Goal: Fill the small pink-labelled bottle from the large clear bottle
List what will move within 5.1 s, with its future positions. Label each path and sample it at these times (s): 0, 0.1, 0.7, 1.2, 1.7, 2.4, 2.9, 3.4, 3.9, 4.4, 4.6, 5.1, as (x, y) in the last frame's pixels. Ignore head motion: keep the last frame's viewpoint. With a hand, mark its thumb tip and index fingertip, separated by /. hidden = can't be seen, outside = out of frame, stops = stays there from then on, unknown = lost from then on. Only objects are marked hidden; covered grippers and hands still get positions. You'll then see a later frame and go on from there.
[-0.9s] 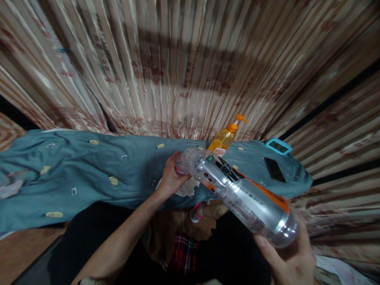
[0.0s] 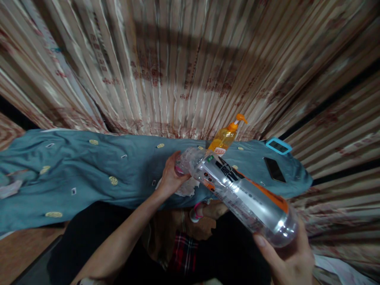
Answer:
large clear bottle with silver and orange label: (243, 198) (243, 198) (243, 197) (243, 197) (244, 197) (243, 197) (243, 196) (243, 197) (243, 196) (243, 196) (243, 196) (238, 191)

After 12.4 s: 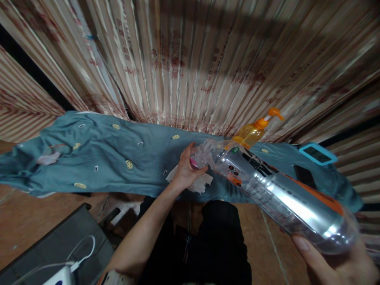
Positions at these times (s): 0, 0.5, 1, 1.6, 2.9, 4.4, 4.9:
large clear bottle with silver and orange label: (277, 195) (277, 195) (277, 196) (274, 194) (268, 191) (266, 190) (264, 191)
left hand: (207, 169)/(196, 144) (207, 169)/(196, 144) (206, 169)/(196, 144) (206, 168)/(195, 143) (205, 167)/(193, 142) (212, 171)/(194, 135) (214, 176)/(196, 136)

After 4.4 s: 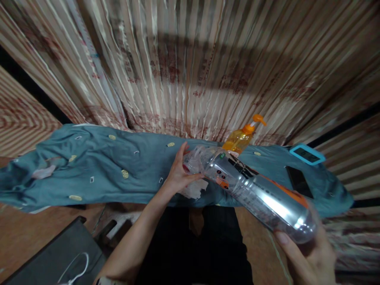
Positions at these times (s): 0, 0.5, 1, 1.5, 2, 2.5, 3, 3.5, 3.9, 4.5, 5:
large clear bottle with silver and orange label: (254, 192) (253, 193) (253, 195) (255, 197) (258, 199) (256, 202) stops
left hand: (205, 177)/(187, 143) (206, 182)/(188, 144) (198, 172)/(190, 146) (198, 172)/(189, 148) stops
right hand: (272, 220)/(295, 196) (273, 223)/(294, 202) (269, 226)/(290, 206) (267, 226)/(292, 207) (266, 231)/(296, 211) (259, 235)/(301, 213) (257, 236)/(306, 212) (259, 234)/(309, 212) (258, 233)/(310, 210) (260, 233)/(312, 209) (258, 232)/(308, 210)

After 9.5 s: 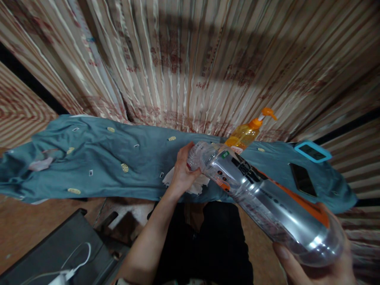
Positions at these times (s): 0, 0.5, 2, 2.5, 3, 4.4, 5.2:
large clear bottle with silver and orange label: (265, 201) (265, 201) (266, 201) (266, 201) (266, 200) (263, 198) (257, 196)
right hand: (270, 232)/(322, 207) (268, 233)/(325, 208) (268, 233)/(324, 206) (268, 231)/(324, 206) (269, 232)/(325, 206) (271, 230)/(317, 203) (269, 240)/(320, 207)

